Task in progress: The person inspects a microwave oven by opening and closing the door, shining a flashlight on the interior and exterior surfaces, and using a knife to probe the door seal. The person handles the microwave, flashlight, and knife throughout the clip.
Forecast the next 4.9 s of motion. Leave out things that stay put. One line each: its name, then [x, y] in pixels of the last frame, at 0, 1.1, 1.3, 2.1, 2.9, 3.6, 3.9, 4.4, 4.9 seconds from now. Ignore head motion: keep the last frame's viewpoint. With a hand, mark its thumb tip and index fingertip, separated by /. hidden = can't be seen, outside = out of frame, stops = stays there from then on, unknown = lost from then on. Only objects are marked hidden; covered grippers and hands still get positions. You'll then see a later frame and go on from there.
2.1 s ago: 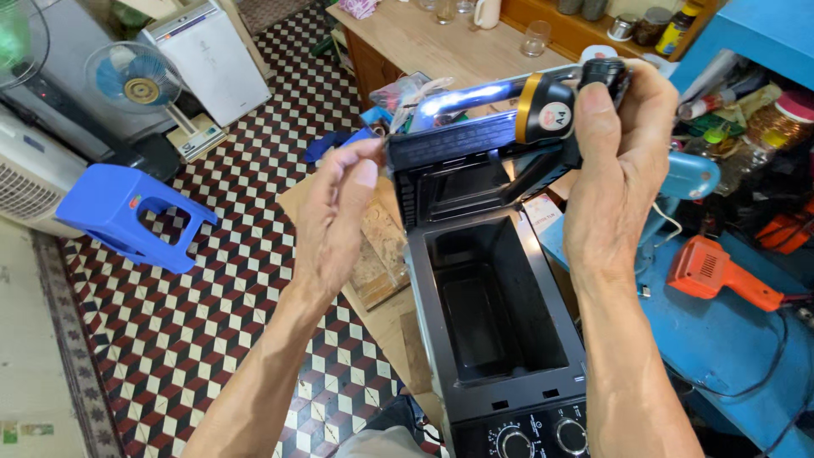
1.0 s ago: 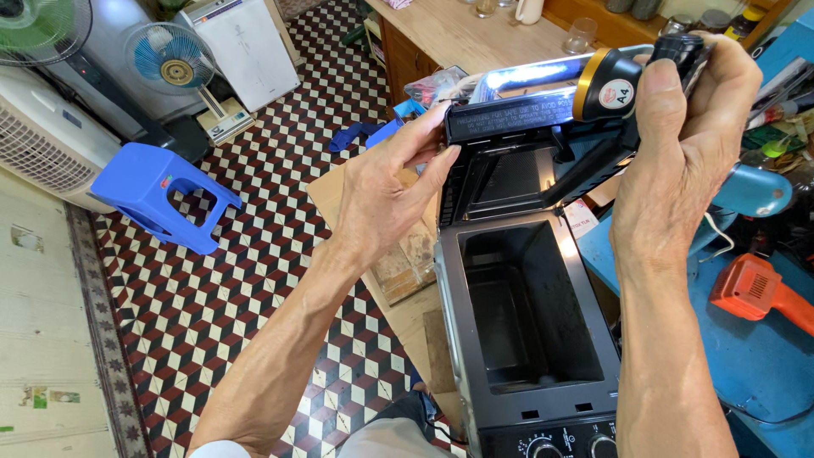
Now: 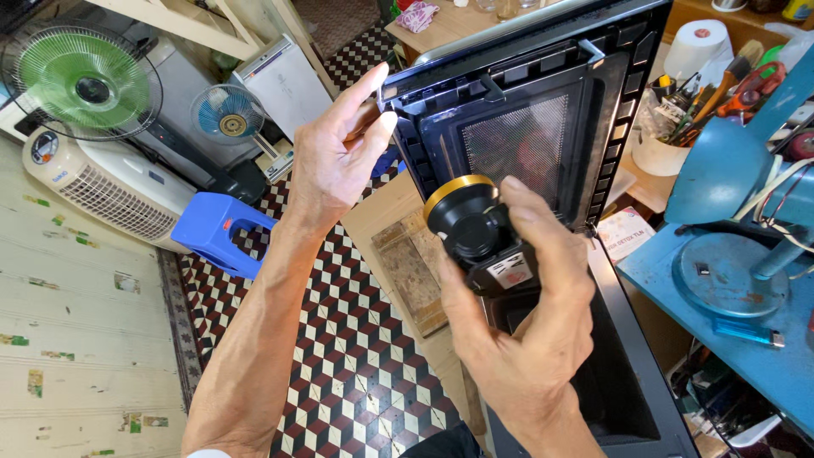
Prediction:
black microwave door: [515, 146] [522, 160] [531, 157] [529, 170] [524, 164] [558, 167] [562, 164] [577, 164] [596, 179]
black flashlight with gold rim: [483, 235] [702, 217] outside outside [762, 202] outside outside outside outside
left hand: [390, 124]/[380, 69] [425, 89]/[412, 42] [548, 19]/outside outside [626, 4]/[610, 13] [646, 30]/[631, 30] [663, 30]/[647, 29] [678, 42]/[657, 42] [704, 120]/[675, 72]
right hand: [451, 253]/[528, 206] [646, 221]/[790, 193] [776, 192]/outside [773, 270]/outside [697, 233]/outside [769, 151]/outside [763, 189]/outside outside outside

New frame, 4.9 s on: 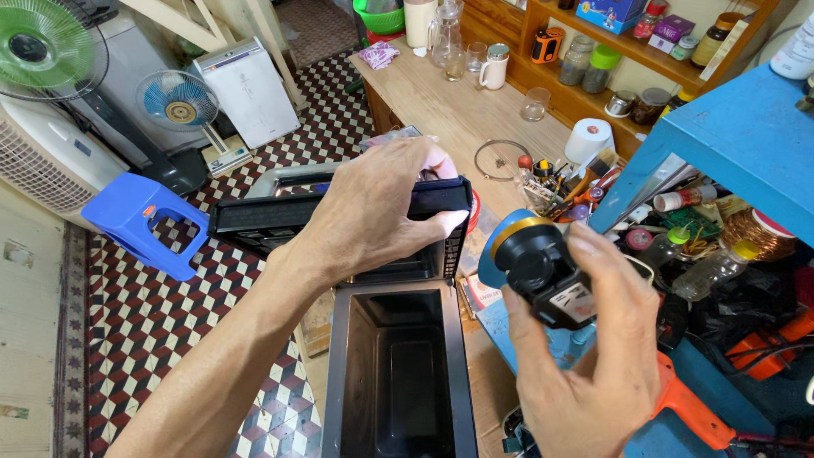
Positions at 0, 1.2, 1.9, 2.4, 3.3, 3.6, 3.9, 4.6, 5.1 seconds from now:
black microwave door: [369, 248] [376, 239] [377, 230] [377, 239] [357, 223] [357, 221] [358, 218] [361, 201] [361, 196]
black flashlight with gold rim: [544, 270] [524, 272] [511, 262] [526, 266] [481, 258] [483, 258] [484, 252] [431, 233] [392, 223]
left hand: [455, 217]/[437, 175] [439, 204]/[454, 179] [451, 170]/[448, 135] [421, 201]/[422, 142] [350, 171]/[353, 134] [351, 157]/[352, 125] [346, 149]/[354, 120] [299, 137]/[303, 106] [303, 131]/[299, 115]
right hand: [512, 292]/[584, 244] [494, 289]/[559, 249] [476, 270]/[541, 240] [489, 278]/[566, 252] [456, 268]/[520, 242] [463, 265]/[524, 240] [466, 258]/[530, 231] [417, 245]/[468, 210] [387, 241]/[423, 195]

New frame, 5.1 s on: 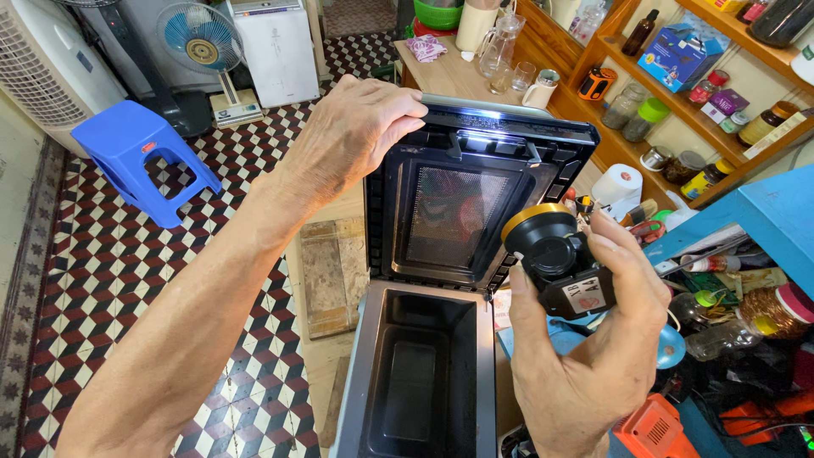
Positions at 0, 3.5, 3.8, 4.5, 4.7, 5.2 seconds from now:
black microwave door: [455, 206] hidden [417, 250] [423, 237] stops
black flashlight with gold rim: [557, 258] outside stops
right hand: [516, 267]/[599, 239] outside outside outside outside [309, 344]/[307, 344]

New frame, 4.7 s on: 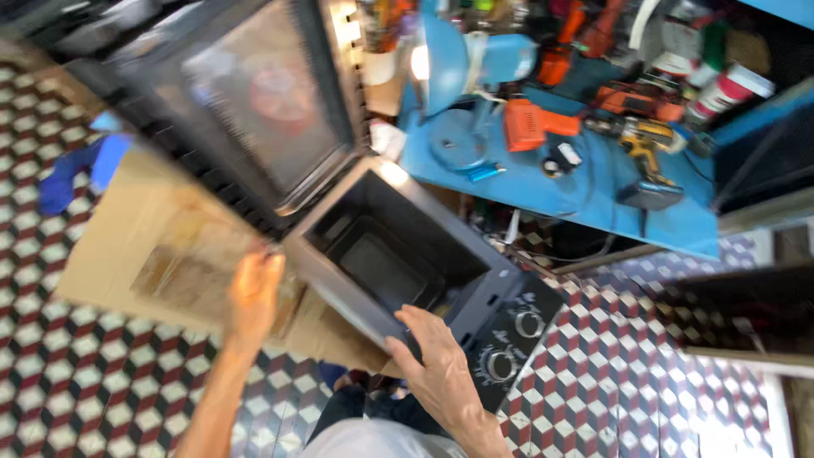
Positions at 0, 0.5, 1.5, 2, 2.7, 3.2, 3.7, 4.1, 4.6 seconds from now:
orange-handled knife: hidden hidden [269, 83] [276, 72] [404, 251] [513, 404] [502, 323] [441, 272] [429, 269]
left hand: [279, 253]/[280, 240] [223, 314]/[257, 337] [298, 112]/[304, 126] [303, 81]/[316, 100] [116, 207]/[142, 191] [460, 457]/[464, 440] [513, 311]/[524, 310] [444, 253]/[453, 245] [432, 248]/[440, 250]
right hand: [393, 343]/[405, 314] [274, 297]/[271, 302] [233, 308]/[257, 288] unknown

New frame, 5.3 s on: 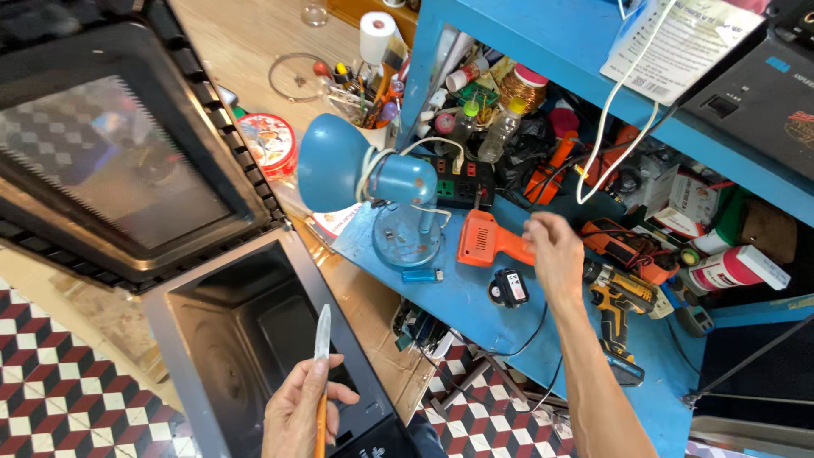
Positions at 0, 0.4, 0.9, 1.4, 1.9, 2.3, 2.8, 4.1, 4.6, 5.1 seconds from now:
orange-handled knife: [320, 382] [323, 374] [361, 358] [386, 345] [396, 333] [394, 330] [384, 338] [390, 344] stops
clear bottle with green cap: [463, 125] [463, 125] [463, 125] [458, 122] [461, 43] outside outside stops
clear bottle with yellow cap: [501, 131] [501, 131] [501, 131] [501, 131] [501, 131] [501, 131] [501, 131] hidden outside outside
left hand: [318, 365]/[339, 362] [323, 360]/[338, 359] [365, 352]/[375, 355] [398, 339]/[399, 347] [409, 325]/[410, 333] [410, 317]/[410, 326] [404, 329]/[404, 339] [403, 349]/[411, 351] [401, 356]/[405, 358] unknown
right hand: [534, 221]/[531, 216] [504, 157]/[518, 141] [473, 126]/[475, 114] [452, 113]/[477, 88] [463, 58]/[487, 33] outside outside unknown

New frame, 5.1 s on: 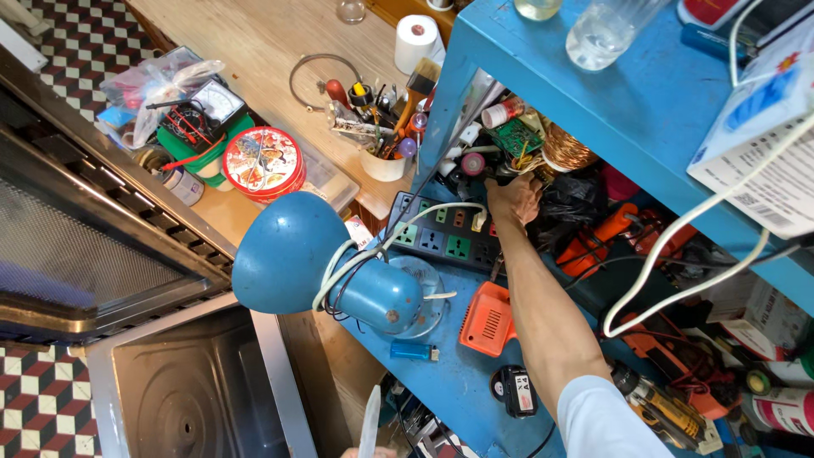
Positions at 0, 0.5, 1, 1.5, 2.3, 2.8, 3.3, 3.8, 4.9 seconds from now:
orange-handled knife: [371, 435] [375, 433] outside outside outside outside outside outside outside
small glass jar with black lid: hidden [540, 208] [457, 452] outside outside outside outside outside outside
right hand: [485, 176]/[532, 168] [522, 218]/[550, 204] outside/[466, 414] outside outside outside outside outside outside

